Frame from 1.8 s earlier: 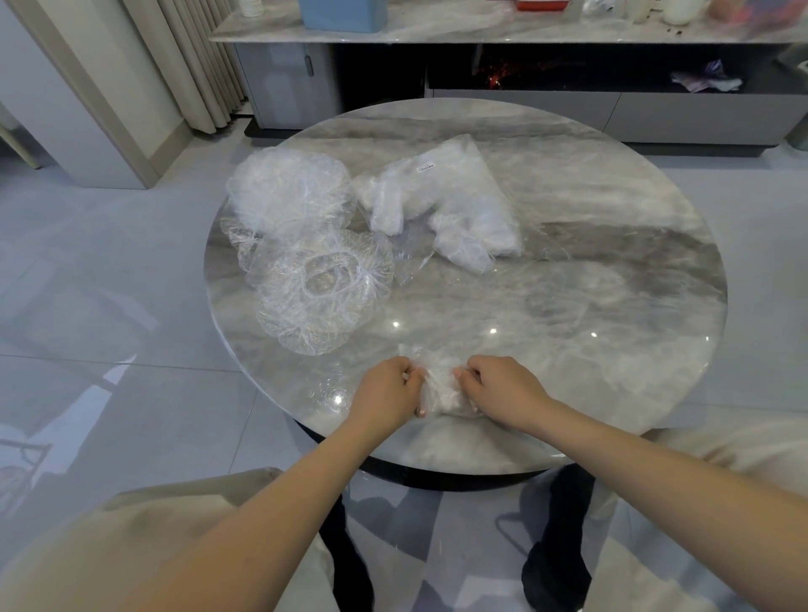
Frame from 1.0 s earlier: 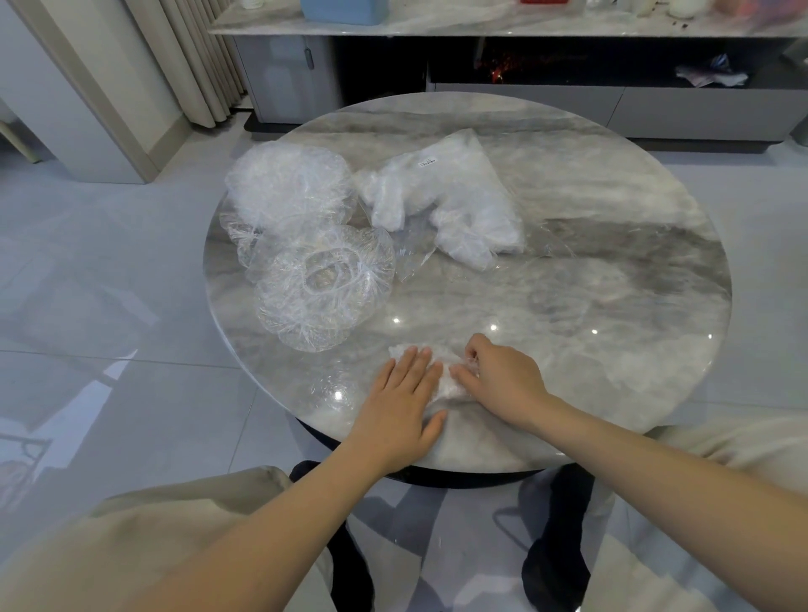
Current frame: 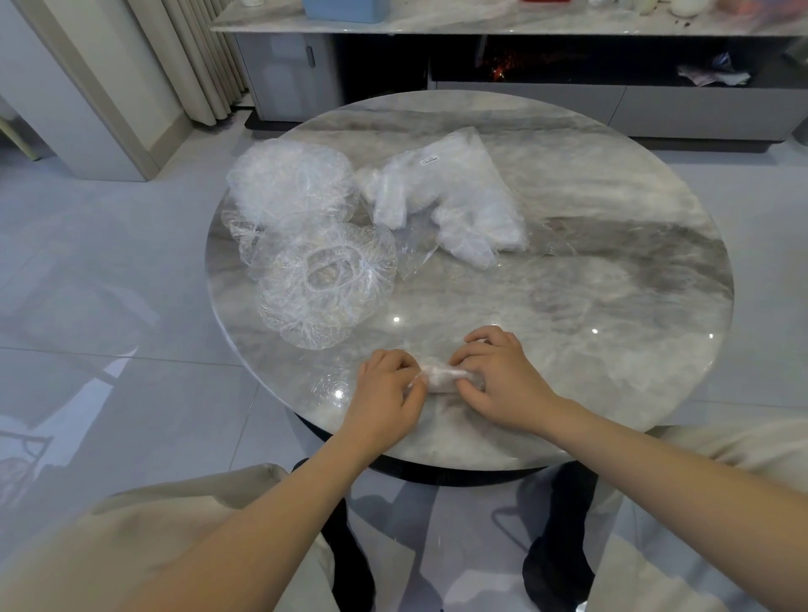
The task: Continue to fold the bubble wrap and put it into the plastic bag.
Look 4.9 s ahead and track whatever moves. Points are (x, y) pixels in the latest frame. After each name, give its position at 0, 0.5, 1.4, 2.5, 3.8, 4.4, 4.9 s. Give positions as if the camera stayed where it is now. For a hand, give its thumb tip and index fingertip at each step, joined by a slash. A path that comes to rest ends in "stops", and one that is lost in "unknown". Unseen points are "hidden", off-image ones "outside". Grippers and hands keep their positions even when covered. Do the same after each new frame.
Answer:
clear plastic wrap cover: (442, 377) (433, 376) (437, 329) (447, 217) hidden hidden hidden
clear plastic wrap cover: (331, 271) (331, 271) (331, 271) (331, 271) (324, 275) (350, 294) (391, 353)
clear plastic bag with rolled wraps: (448, 198) (448, 198) (448, 198) (443, 190) (426, 195) stops
left hand: (426, 373)/(423, 395) (409, 360)/(404, 356) (433, 302)/(430, 310) (411, 250)/(415, 252) (381, 300)/(372, 279) (352, 326)/(354, 331) (438, 401)/(436, 401)
right hand: (457, 374)/(455, 381) (445, 363)/(476, 379) (436, 322)/(440, 326) (453, 225)/(454, 206) (471, 278)/(465, 233) (470, 357)/(453, 311) (456, 390)/(439, 317)

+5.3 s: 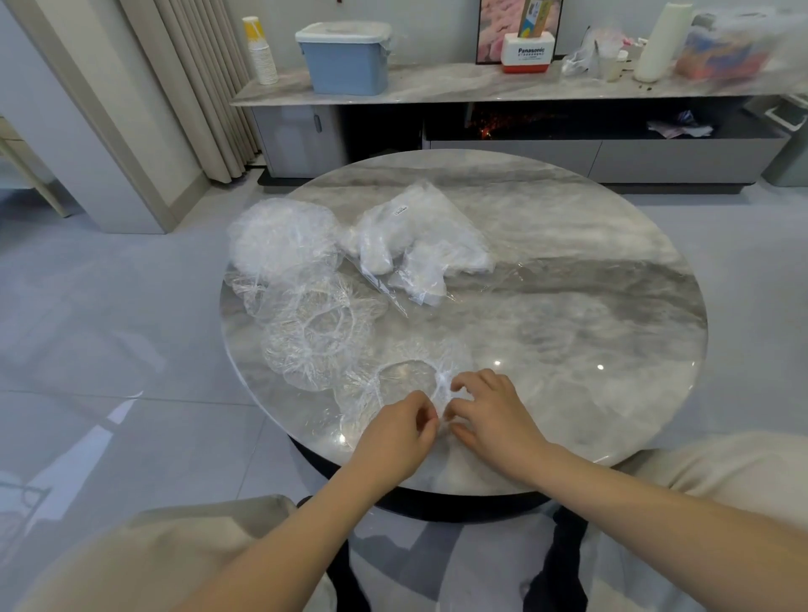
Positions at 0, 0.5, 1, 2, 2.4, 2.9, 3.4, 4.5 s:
clear plastic wrap cover: (401, 382) (415, 377) (415, 391) (430, 396) (431, 398) (451, 404) (430, 393) (445, 418)
left hand: (437, 415)/(435, 418) (402, 408)/(415, 391) (409, 410)/(407, 415) (382, 381)/(369, 398) (383, 407)/(366, 399) (440, 437)/(442, 386) (449, 423)/(458, 423) (428, 407)/(422, 383)
right hand: (451, 439)/(447, 419) (476, 392)/(471, 400) (449, 417)/(438, 412) (471, 379)/(493, 399) (477, 383)/(484, 385) (478, 408)/(481, 401) (466, 407)/(437, 397) (448, 391)/(461, 397)

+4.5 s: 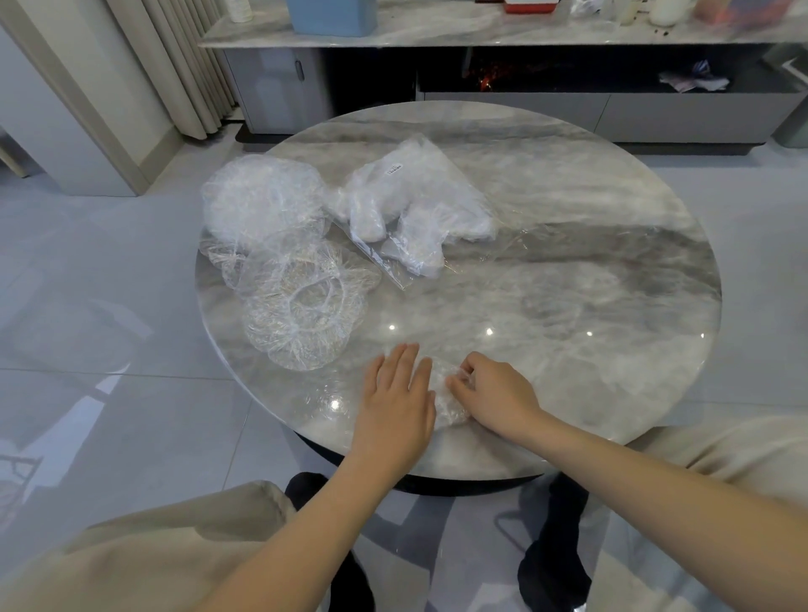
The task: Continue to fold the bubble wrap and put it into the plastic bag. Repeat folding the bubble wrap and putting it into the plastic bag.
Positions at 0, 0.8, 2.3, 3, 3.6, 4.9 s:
clear plastic wrap cover: (443, 397) (447, 395) (431, 381) (419, 304) (463, 257) (391, 222)
clear plastic bag with rolled wraps: (415, 207) (415, 207) (415, 207) (415, 207) (416, 198) (406, 191)
left hand: (427, 389)/(419, 361) (437, 404)/(428, 352) (400, 370)/(385, 366) (423, 290)/(410, 298) (435, 261)/(406, 248) (408, 256)/(403, 261)
right hand: (447, 370)/(461, 376) (468, 383)/(457, 375) (453, 367)/(462, 357) (434, 293)/(430, 273) (468, 255)/(485, 252) (388, 230)/(390, 206)

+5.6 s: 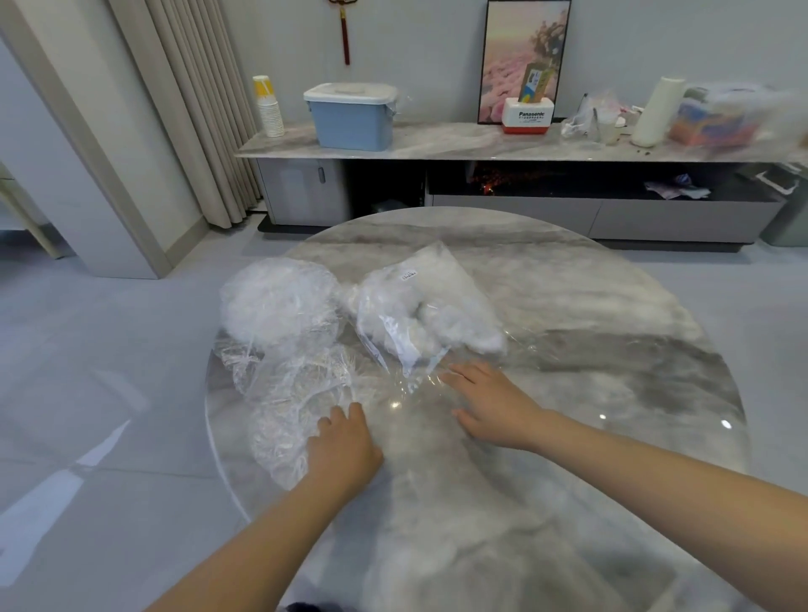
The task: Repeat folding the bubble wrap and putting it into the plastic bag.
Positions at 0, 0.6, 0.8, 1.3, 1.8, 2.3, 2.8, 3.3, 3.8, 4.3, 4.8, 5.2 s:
clear plastic wrap cover: (307, 414) (358, 461) (382, 482) (451, 504) (449, 522) (448, 518) (477, 541) (456, 526) (430, 512) (446, 517) (446, 529) (447, 528)
clear plastic wrap cover: hidden (352, 448) (357, 462) (374, 458) stops
left hand: (370, 431)/(359, 408) (415, 519)/(415, 518) (442, 540)/(444, 535) (449, 569)/(445, 517) (400, 512)/(392, 535) (394, 485)/(381, 489) (447, 564)/(466, 500) (457, 563)/(471, 517) (420, 497)/(402, 557) (426, 513)/(415, 472) (458, 580)/(445, 494) (446, 549)/(441, 539)
right hand: (450, 402)/(438, 365) (465, 517)/(438, 456) (458, 531)/(432, 483) (482, 528)/(486, 536) (487, 504)/(498, 517) (490, 502)/(496, 499) (503, 530)/(504, 525) (480, 516)/(478, 507) (445, 531)/(466, 554) (459, 514)/(483, 533) (459, 545)/(457, 527) (465, 530)/(470, 533)

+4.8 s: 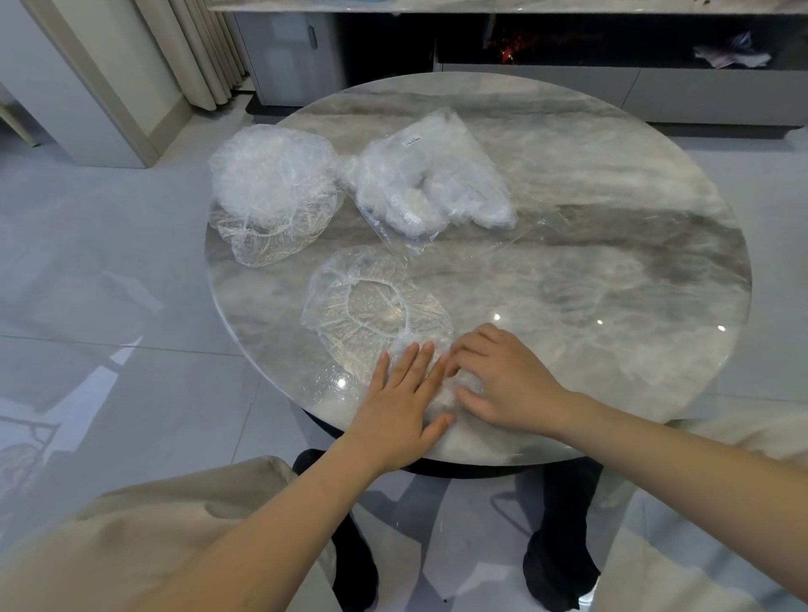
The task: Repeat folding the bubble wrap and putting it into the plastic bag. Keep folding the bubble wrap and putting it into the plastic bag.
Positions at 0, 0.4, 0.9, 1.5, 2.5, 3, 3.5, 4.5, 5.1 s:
clear plastic wrap cover: (444, 379) (445, 378) (442, 379) (438, 348) (476, 235) (423, 202) (418, 209) hidden hidden
clear plastic wrap cover: (372, 309) (372, 309) (372, 309) (372, 309) (372, 309) (372, 309) (372, 309) (372, 314) (381, 324)
left hand: (453, 412)/(444, 349) (443, 388)/(439, 385) (426, 364)/(411, 352) (430, 349)/(425, 348) (430, 228)/(414, 236) (423, 226)/(414, 238) (420, 229)/(411, 242) (399, 367)/(399, 358) (402, 377)/(411, 360)
right hand: (456, 386)/(454, 374) (461, 374)/(466, 380) (449, 366)/(465, 356) (447, 344)/(445, 330) (483, 233)/(483, 231) (432, 197)/(423, 182) (427, 210)/(430, 189) (456, 375)/(437, 325) (445, 366)/(440, 355)

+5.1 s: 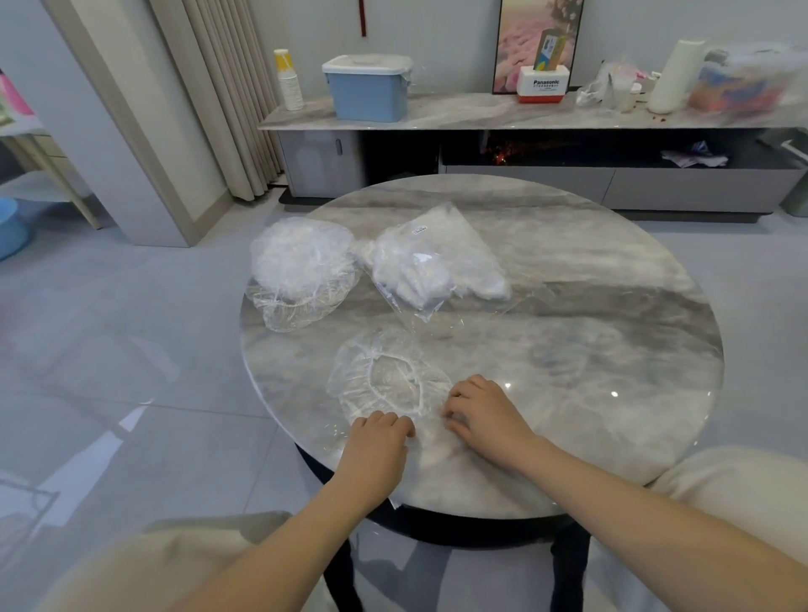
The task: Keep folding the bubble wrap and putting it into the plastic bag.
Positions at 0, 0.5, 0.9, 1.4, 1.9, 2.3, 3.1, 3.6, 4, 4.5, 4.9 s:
clear plastic wrap cover: (389, 380) (403, 393) (419, 416) (418, 432) (412, 441) (425, 428) (433, 413) (428, 415) (428, 419) (435, 434) (429, 423)
left hand: (406, 430)/(415, 415) (417, 433)/(420, 414) (396, 420)/(391, 436) (378, 406)/(367, 415) (386, 407)/(381, 414) (388, 427)/(391, 436) (436, 435)/(426, 429) (412, 408)/(394, 434) (409, 416)/(392, 415) (424, 463)/(428, 444) (408, 432)/(419, 422)
right hand: (445, 421)/(441, 412) (446, 418)/(453, 425) (440, 425)/(451, 431) (451, 412)/(468, 417) (444, 412)/(439, 396) (414, 485)/(408, 431) (446, 421)/(453, 439) (443, 412)/(457, 423) (444, 411)/(464, 414) (447, 451)/(440, 436) (448, 427)/(436, 415)

